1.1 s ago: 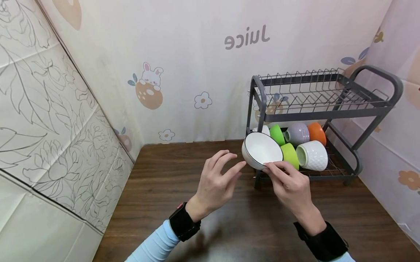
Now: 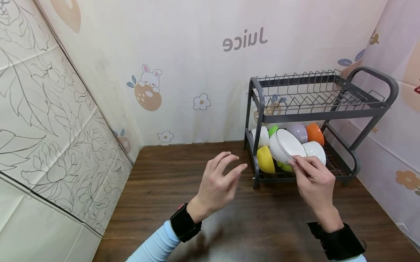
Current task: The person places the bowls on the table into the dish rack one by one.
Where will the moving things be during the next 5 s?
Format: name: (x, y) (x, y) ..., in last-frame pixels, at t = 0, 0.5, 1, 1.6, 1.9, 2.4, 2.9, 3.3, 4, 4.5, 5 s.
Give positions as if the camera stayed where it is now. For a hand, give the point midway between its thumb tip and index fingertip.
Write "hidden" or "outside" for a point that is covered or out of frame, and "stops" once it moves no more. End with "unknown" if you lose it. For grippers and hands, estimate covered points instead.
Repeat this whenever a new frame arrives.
white bowl with dark rim: (287, 146) (300, 144) (314, 143) (343, 141) (344, 147) (338, 154) (334, 153) stops
left hand: (250, 171) (249, 172) (255, 171) (259, 170) (260, 171) (262, 171) (262, 170) (262, 170) (263, 172) (264, 172) (259, 172)
right hand: (299, 159) (318, 155) (332, 153) (364, 146) (365, 147) (356, 150) (352, 149) (347, 151) (347, 150) (350, 149) (346, 151)

